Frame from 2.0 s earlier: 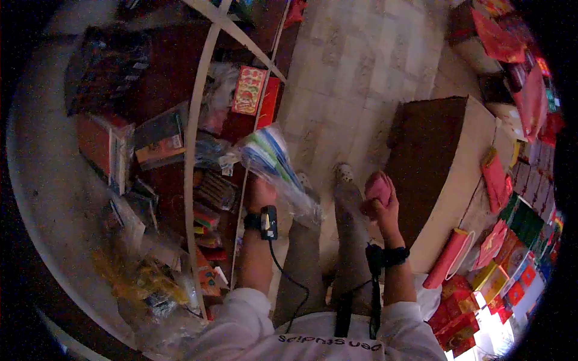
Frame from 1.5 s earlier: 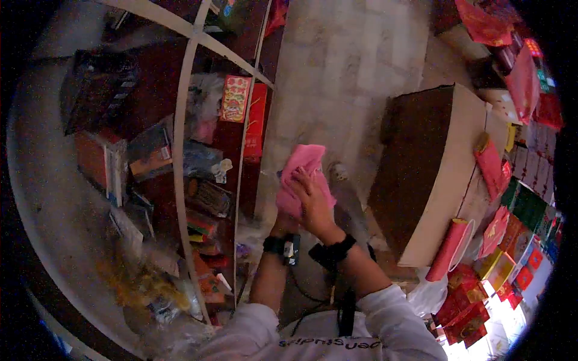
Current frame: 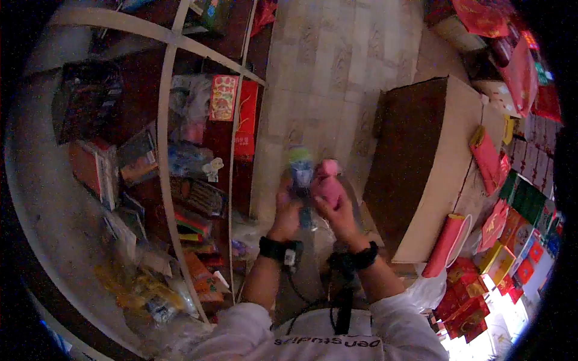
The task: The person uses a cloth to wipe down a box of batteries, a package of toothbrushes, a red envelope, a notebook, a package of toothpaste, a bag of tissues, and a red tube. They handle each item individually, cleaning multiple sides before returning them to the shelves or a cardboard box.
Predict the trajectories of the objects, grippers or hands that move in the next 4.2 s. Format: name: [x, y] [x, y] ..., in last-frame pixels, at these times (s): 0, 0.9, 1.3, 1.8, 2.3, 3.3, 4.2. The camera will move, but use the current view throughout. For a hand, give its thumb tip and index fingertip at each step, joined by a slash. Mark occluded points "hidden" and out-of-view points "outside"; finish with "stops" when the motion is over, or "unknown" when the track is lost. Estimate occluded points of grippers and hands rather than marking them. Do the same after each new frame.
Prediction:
pink cloth: [328, 185] [340, 180] [349, 176] [344, 191] [310, 173] [335, 225] [343, 207]
clear package of blue and green toothbrushes: [302, 180] [302, 193] [288, 193] [284, 187] [306, 214] [286, 169] [227, 165]
left hand: [308, 191]/[298, 167] [318, 216]/[318, 205] [309, 219]/[308, 202] [305, 207]/[303, 194] [322, 229]/[319, 208] [308, 186]/[305, 176] [244, 173]/[246, 169]
right hand: [317, 199]/[323, 183] [326, 185]/[338, 164] [348, 180]/[353, 168] [330, 207]/[337, 185] [314, 194]/[307, 177] [344, 236]/[335, 219] [337, 214]/[330, 204]

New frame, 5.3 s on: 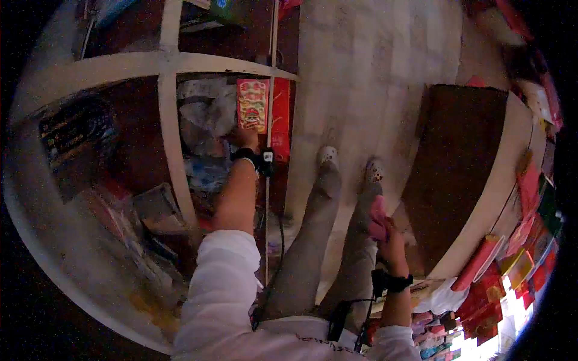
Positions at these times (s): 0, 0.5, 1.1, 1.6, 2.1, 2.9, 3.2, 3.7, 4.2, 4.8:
pink cloth: [377, 221] [377, 215] [349, 177] [428, 150] [404, 182] [362, 186] [388, 164] [388, 176] [349, 206] [342, 209]
small patterned red envelope pack: [253, 106] [256, 110] [382, 162] [370, 190] [353, 190] [383, 177] [364, 203] [374, 202] [362, 175] [354, 169]
left hand: [253, 124]/[242, 122] [250, 130]/[247, 132] [335, 194]/[330, 173] [328, 206]/[331, 190] [323, 203]/[328, 189] [323, 201]/[336, 187] [339, 206]/[349, 185] [331, 193]/[349, 183] [306, 192]/[325, 189] [295, 192]/[317, 184]
right hand: [379, 236]/[381, 216] [378, 230]/[382, 210] [344, 214]/[338, 190] [421, 154]/[425, 141] [403, 189]/[398, 173] [348, 216]/[349, 186] [382, 187]/[390, 160] [368, 202]/[380, 176] [340, 243]/[338, 218] [337, 231]/[336, 212]

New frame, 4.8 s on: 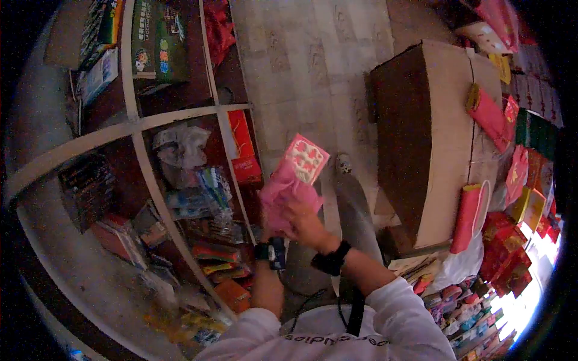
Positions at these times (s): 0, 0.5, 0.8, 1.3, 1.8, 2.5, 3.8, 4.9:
pink cloth: [287, 199] [323, 182] [339, 176] [340, 177] [288, 186] [281, 201] [337, 199] [305, 199]
small patterned red envelope pack: [300, 168] [312, 171] [314, 169] [295, 173] [296, 167] [298, 181] [212, 142] [211, 138]
left hand: [261, 199]/[278, 189] [307, 194]/[308, 179] [307, 202]/[294, 177] [286, 197]/[286, 182] [279, 215]/[284, 207] [285, 220]/[279, 206] [207, 162]/[208, 151] [302, 190]/[303, 186]
right hand: [289, 217]/[282, 202] [316, 172]/[313, 162] [326, 168]/[331, 149] [338, 174]/[344, 164] [285, 218]/[278, 192] [286, 224]/[277, 202] [342, 194]/[338, 182] [297, 192]/[301, 183]

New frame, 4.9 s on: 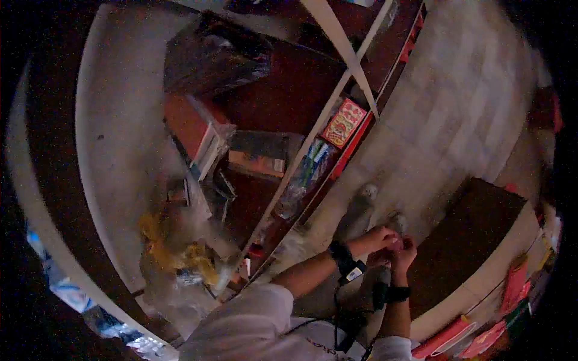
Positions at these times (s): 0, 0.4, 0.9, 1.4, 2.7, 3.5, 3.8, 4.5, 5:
pink cloth: [392, 247] [404, 261] [434, 259] [431, 261] [399, 250] [400, 234] [379, 238] [390, 263] [415, 325]
long red and gold envelope pack: [186, 125] [186, 125] [186, 125] [188, 124] [346, 240] [376, 221] [363, 221] [416, 242] [442, 286]
left hand: [395, 238]/[396, 235] [379, 256]/[373, 255] [235, 225]/[220, 209] [202, 141]/[197, 136] [312, 271]/[312, 259] [349, 245]/[350, 228] [336, 237]/[338, 223] [379, 237]/[384, 221] [442, 265]/[447, 257]
right hand: [394, 239]/[400, 234] [419, 247]/[419, 238] [438, 240]/[443, 224] [435, 251]/[440, 236] [411, 245]/[412, 228] [394, 229]/[404, 213] [386, 229]/[394, 216] [397, 265]/[406, 258] [411, 324]/[420, 328]

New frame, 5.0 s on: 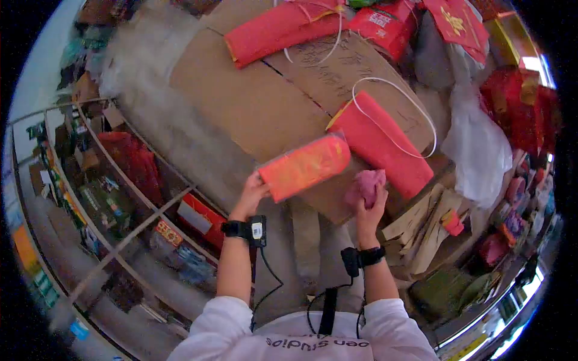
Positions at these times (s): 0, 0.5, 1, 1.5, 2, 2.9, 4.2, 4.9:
pink cloth: [366, 188] [352, 179] [270, 148] [277, 150] [278, 154] [279, 154] [316, 174] [277, 158]
left hand: [269, 177]/[270, 166] [262, 157]/[257, 156] [260, 165]/[262, 166] [265, 164]/[266, 174] [264, 164]/[264, 173] [266, 161]/[267, 167] [270, 165]/[266, 171] [263, 166]/[265, 169]
right hand: [361, 196]/[376, 178] [349, 182]/[360, 168] [264, 159]/[261, 143] [272, 160]/[274, 143] [275, 164]/[280, 148] [270, 158]/[267, 146] [312, 182]/[313, 174] [267, 160]/[265, 150]

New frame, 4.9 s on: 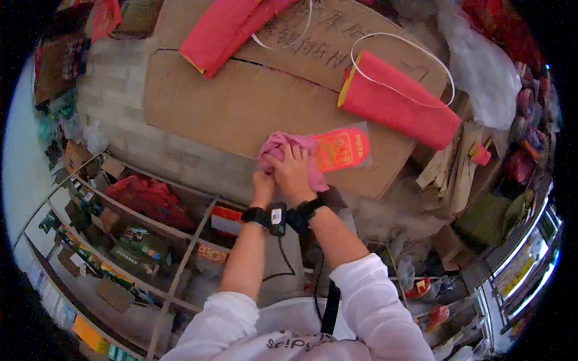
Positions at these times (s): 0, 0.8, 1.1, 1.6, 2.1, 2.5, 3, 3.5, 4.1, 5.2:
pink cloth: [287, 155] [382, 188] [402, 188] [379, 184] [380, 174] [305, 157] [345, 154] [368, 153] [313, 157] [364, 156]
long red and gold envelope pack: [327, 152] [321, 153] [323, 175] [320, 168] [329, 159] [335, 158] [326, 159] stops
left hand: [275, 165]/[277, 167] [284, 171]/[282, 169] [281, 174]/[284, 169] [277, 173]/[275, 170] [292, 171]/[292, 175] [289, 167]/[288, 171] [293, 166]/[292, 179] [294, 167]/[292, 178] [290, 168]/[289, 177] [295, 167]/[294, 178]
right hand: [277, 161]/[271, 152] [384, 192]/[389, 177] [403, 193]/[412, 180] [380, 188]/[386, 174] [378, 184]/[386, 170] [296, 168]/[291, 157] [343, 162]/[341, 150] [364, 154]/[368, 138] [312, 167]/[306, 154] [358, 155]/[365, 144]

